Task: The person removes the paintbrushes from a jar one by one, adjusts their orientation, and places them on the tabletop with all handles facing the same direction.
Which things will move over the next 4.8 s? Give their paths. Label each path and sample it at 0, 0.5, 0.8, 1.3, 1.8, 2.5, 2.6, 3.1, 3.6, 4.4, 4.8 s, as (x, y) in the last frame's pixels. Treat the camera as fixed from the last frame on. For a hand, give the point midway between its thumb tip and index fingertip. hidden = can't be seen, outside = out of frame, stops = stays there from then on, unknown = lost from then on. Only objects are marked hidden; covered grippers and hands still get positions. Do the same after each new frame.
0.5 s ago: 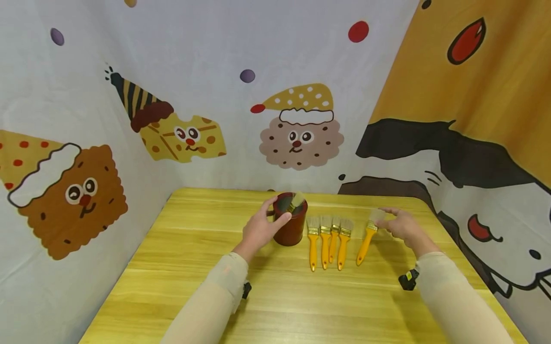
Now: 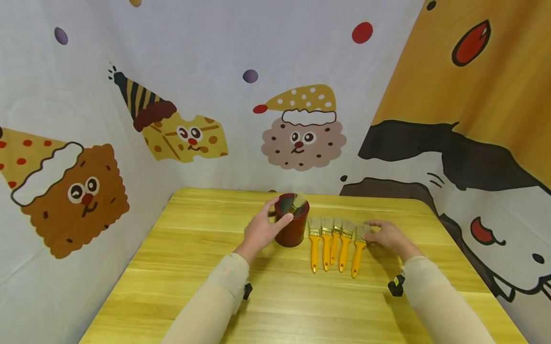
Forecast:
right hand: (367, 230) (367, 232) (367, 231) (367, 231) (373, 219) (321, 195) (315, 197) (304, 200) (299, 199) (284, 194) (285, 192)

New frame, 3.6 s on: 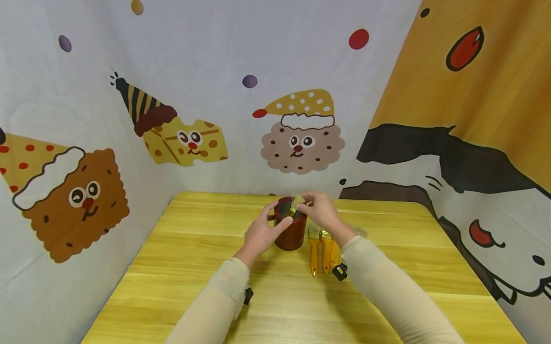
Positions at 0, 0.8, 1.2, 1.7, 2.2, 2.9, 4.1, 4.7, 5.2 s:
yellow-handled paintbrush: (294, 208) (285, 205) (286, 203) (311, 189) (371, 196) (363, 235) (368, 247) stops
right hand: (299, 201) (284, 197) (284, 195) (322, 169) (388, 180) (374, 216) (375, 229) stops

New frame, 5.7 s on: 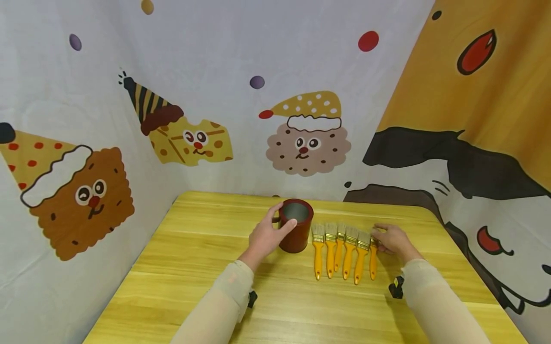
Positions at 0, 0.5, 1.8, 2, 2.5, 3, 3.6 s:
right hand: (376, 229) (376, 223) (313, 213) (311, 215) (310, 216) (310, 216) (318, 217)

